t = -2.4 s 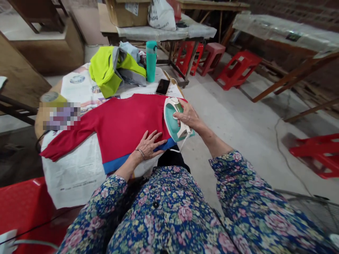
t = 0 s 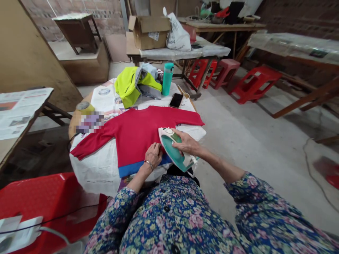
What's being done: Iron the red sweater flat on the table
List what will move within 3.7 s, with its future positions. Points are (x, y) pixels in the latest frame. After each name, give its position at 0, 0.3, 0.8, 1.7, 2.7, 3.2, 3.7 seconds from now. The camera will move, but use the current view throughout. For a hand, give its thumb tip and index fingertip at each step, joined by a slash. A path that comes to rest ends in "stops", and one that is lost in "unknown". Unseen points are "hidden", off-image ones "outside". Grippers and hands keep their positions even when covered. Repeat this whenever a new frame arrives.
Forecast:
white and teal iron: (176, 148) (161, 149) (152, 128) (136, 131) (148, 147) (143, 138) (139, 138)
left hand: (157, 150)/(161, 148) (146, 155)/(149, 153) (148, 161)/(149, 161) (151, 162)/(150, 162) (150, 137)/(143, 140) (145, 128)/(138, 130) (144, 125)/(135, 131)
right hand: (172, 146)/(166, 130) (158, 146)/(151, 130) (146, 122)/(144, 114) (130, 128)/(123, 120) (152, 132)/(148, 131) (150, 131)/(146, 125) (150, 129)/(147, 123)

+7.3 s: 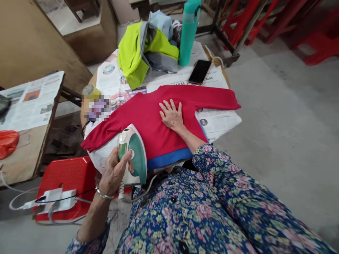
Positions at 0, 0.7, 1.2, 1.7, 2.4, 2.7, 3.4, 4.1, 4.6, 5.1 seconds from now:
white and teal iron: (132, 155) (151, 139) (139, 130) (136, 116) (157, 146) (164, 145) (164, 135) (151, 130) (143, 127) (143, 109)
left hand: (134, 150)/(129, 155) (151, 133)/(143, 138) (138, 118)/(133, 125) (134, 101)/(130, 105) (160, 141)/(153, 144) (168, 141)/(161, 143) (167, 132)/(158, 135) unknown
right hand: (160, 112)/(157, 104) (163, 110)/(157, 105) (163, 110)/(158, 105) (165, 109)/(158, 104) (164, 109)/(159, 103) (171, 110)/(164, 104) (179, 102)/(173, 99) (183, 102)/(177, 97) (181, 103)/(177, 98) (181, 103)/(176, 99)

